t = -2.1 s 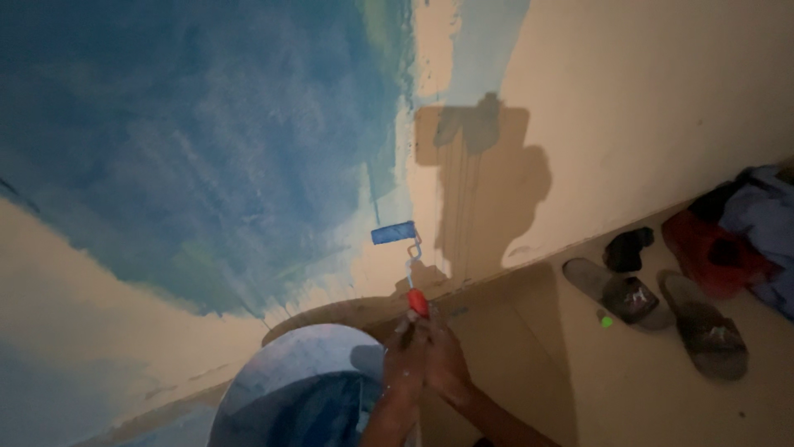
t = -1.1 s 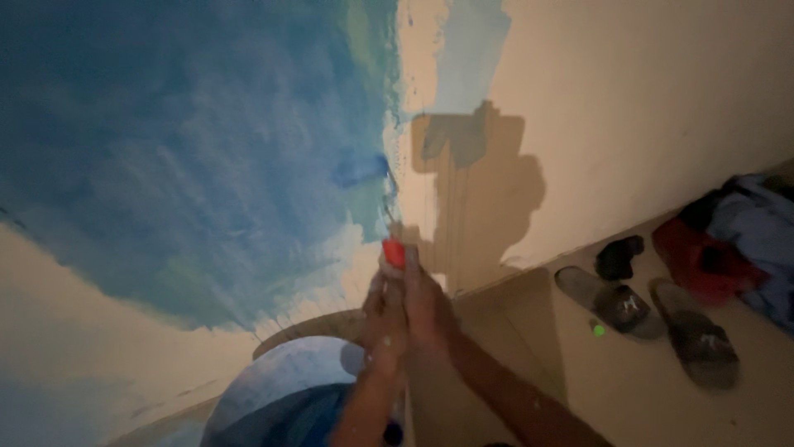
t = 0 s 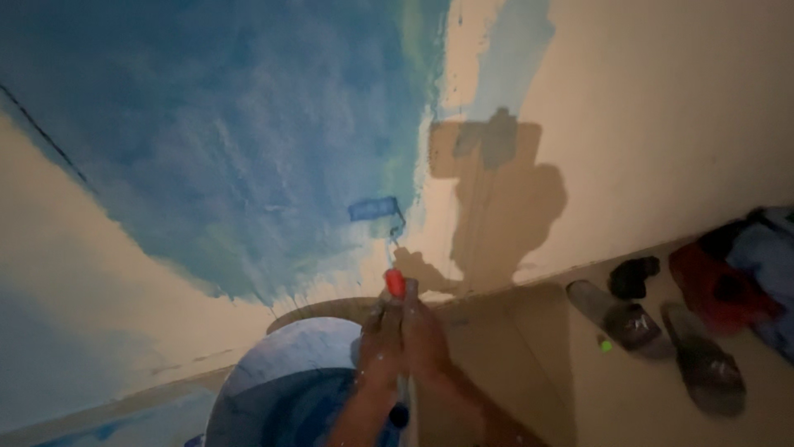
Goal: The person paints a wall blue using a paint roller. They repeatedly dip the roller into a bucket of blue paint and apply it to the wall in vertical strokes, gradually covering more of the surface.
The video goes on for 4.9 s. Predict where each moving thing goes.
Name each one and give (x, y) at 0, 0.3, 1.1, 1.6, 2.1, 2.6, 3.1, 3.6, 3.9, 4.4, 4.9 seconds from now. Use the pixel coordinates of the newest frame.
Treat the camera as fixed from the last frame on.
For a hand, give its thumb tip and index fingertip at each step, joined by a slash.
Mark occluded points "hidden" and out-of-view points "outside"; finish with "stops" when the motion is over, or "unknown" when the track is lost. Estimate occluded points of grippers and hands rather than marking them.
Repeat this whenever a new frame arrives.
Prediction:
small paint roller with red handle: (393, 272) (394, 288) (379, 295) (370, 297) (372, 272) (373, 265) (362, 255) (430, 306) (411, 320) (402, 298) (405, 300)
left hand: (405, 326)/(399, 298) (399, 319)/(406, 321) (379, 326)/(395, 329) (370, 326)/(386, 327) (380, 310)/(379, 305) (373, 302)/(376, 304) (362, 294)/(366, 291) (448, 345)/(448, 351) (449, 356)/(446, 358) (441, 331)/(431, 328) (447, 334)/(432, 326)
right hand: (411, 294)/(390, 313) (402, 314)/(400, 312) (379, 322)/(383, 323) (367, 329)/(374, 325) (374, 303)/(373, 296) (369, 302)/(371, 295) (360, 291)/(362, 289) (436, 344)/(430, 340) (424, 345)/(417, 340) (413, 320)/(406, 314) (412, 331)/(408, 321)

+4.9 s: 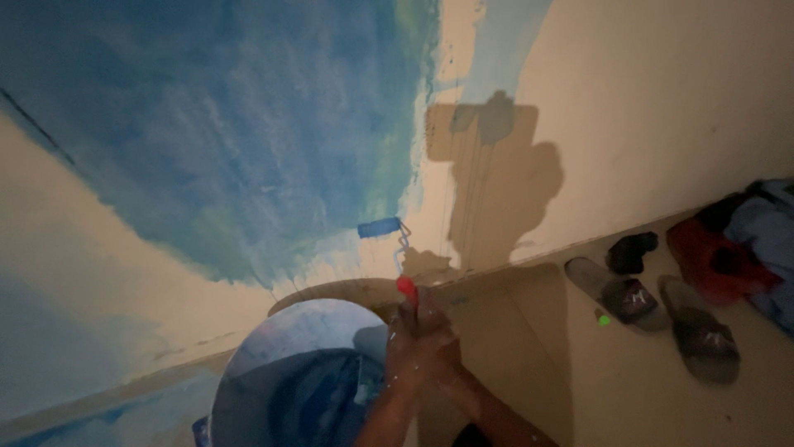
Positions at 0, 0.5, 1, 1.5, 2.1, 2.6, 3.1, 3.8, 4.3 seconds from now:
small paint roller with red handle: (404, 281) (420, 268) (423, 236) (435, 177) (434, 105) (437, 147) (442, 209) (454, 266) (435, 253)
left hand: (446, 313)/(432, 305) (456, 298)/(437, 286) (458, 289)/(435, 270) (474, 252)/(446, 226) (466, 196)/(424, 159) (459, 234)/(430, 195) (471, 276)/(443, 247) (487, 322)/(460, 304) (475, 313)/(447, 305)
right hand: (412, 310)/(408, 301) (421, 301)/(421, 290) (411, 276)/(417, 251) (430, 231)/(436, 201) (424, 172)/(431, 138) (428, 199)/(438, 174) (443, 255)/(454, 237) (452, 299)/(464, 284) (432, 296)/(444, 281)

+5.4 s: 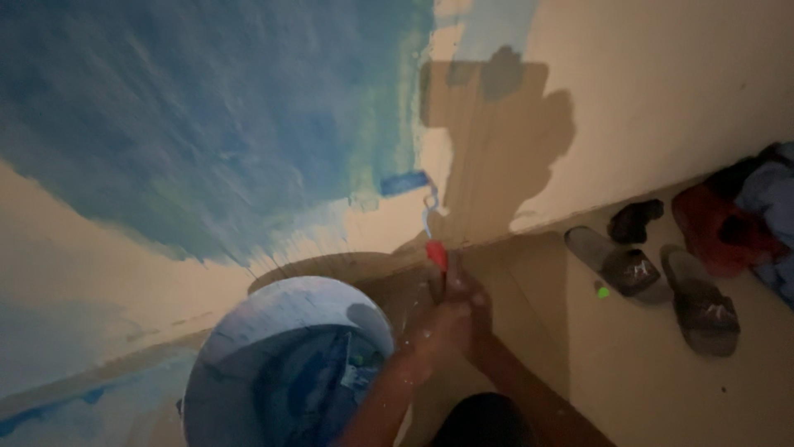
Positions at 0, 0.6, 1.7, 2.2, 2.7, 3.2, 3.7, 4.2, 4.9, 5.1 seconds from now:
small paint roller with red handle: (434, 245) (417, 243) (407, 249) (416, 249) (429, 219) (436, 260) (414, 209) (396, 138) (347, 42) (351, 134)
left hand: (467, 305)/(463, 304) (454, 292)/(435, 292) (442, 289)/(426, 270) (455, 289)/(433, 273) (461, 266)/(436, 252) (476, 303)/(450, 284) (450, 267)/(421, 250) (439, 213)/(404, 194) (386, 132)/(368, 117) (389, 186)/(366, 174)
right hand: (428, 284)/(441, 268) (409, 288)/(422, 274) (401, 292)/(416, 278) (409, 289)/(424, 277) (418, 261)/(434, 250) (432, 293)/(448, 285) (400, 263)/(417, 248) (381, 200)/(403, 172) (343, 107)/(375, 85) (332, 174)/(369, 142)

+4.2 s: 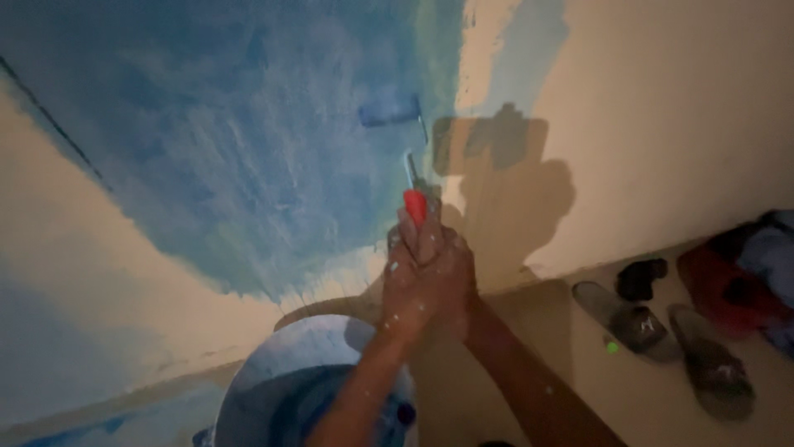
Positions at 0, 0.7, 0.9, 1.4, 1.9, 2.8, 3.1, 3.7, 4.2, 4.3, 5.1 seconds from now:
small paint roller with red handle: (414, 194) (378, 116) (376, 190) (348, 121) (336, 185) (282, 114) (316, 251) (253, 192) (250, 125) (246, 117) (234, 208)
left hand: (452, 263)/(420, 244) (408, 190)/(392, 176) (408, 236)/(387, 225) (376, 184)/(357, 189) (363, 230)/(346, 227) (316, 186)/(296, 190) (339, 281)/(336, 281) (276, 233)/(286, 240) (279, 180)/(269, 177) (271, 167)/(269, 154) (250, 221)/(239, 229)
right hand: (399, 249)/(419, 224) (371, 167)/(399, 149) (357, 224)/(391, 197) (331, 171)/(373, 141) (322, 217)/(343, 206) (266, 180)/(299, 151) (301, 280)/(323, 256) (244, 231)/(267, 202) (239, 176)/(267, 160) (236, 172)/(255, 152) (218, 230)/(245, 200)

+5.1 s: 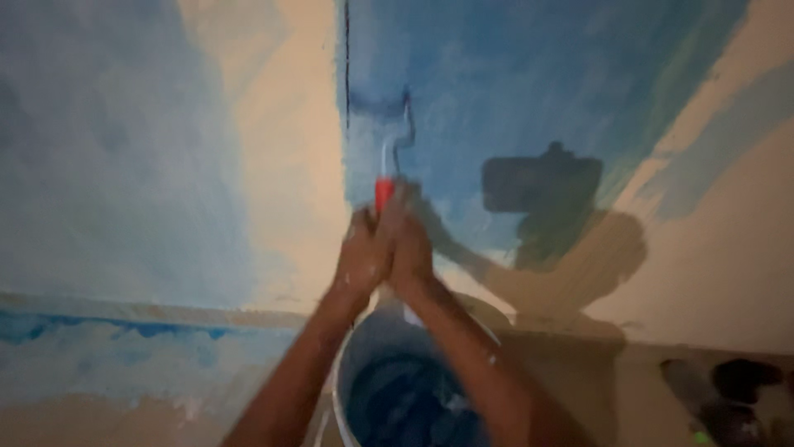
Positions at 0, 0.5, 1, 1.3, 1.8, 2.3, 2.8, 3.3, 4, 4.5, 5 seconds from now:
small paint roller with red handle: (385, 183) (373, 39) (356, 268) (392, 174) (375, 188) (387, 247) (448, 194) (452, 94) (451, 92) (504, 79) (490, 131)
left hand: (403, 197)/(378, 202) (396, 85)/(358, 55) (364, 298)/(343, 259) (404, 224)/(383, 190) (390, 223)/(378, 215) (402, 266)/(389, 251) (471, 222)/(436, 193) (479, 132)/(429, 107) (479, 127)/(432, 111) (525, 127)/(472, 95) (514, 163)/(469, 145)
right hand: (366, 197)/(392, 179) (346, 92)/(377, 77) (338, 283)/(347, 277) (379, 215)/(396, 201) (369, 225)/(375, 219) (373, 280)/(385, 276) (420, 214)/(455, 192) (419, 135)/(453, 114) (421, 135)/(450, 117) (455, 119)/(488, 101) (463, 147)/(495, 140)

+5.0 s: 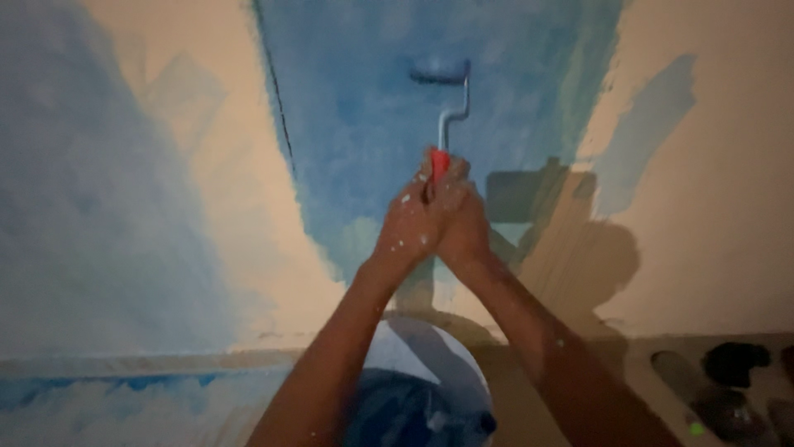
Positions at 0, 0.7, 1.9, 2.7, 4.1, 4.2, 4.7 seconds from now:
small paint roller with red handle: (440, 154) (485, 130) (429, 333) (410, 426) (408, 434) stops
left hand: (464, 181)/(426, 169) (492, 172)/(489, 136) (452, 340)/(432, 358) (387, 439)/(385, 416) (386, 428)/(385, 413) stops
right hand: (416, 172)/(447, 161) (447, 163)/(473, 132) (447, 361)/(452, 362) outside/(426, 446) outside/(420, 446) outside/(423, 446) outside

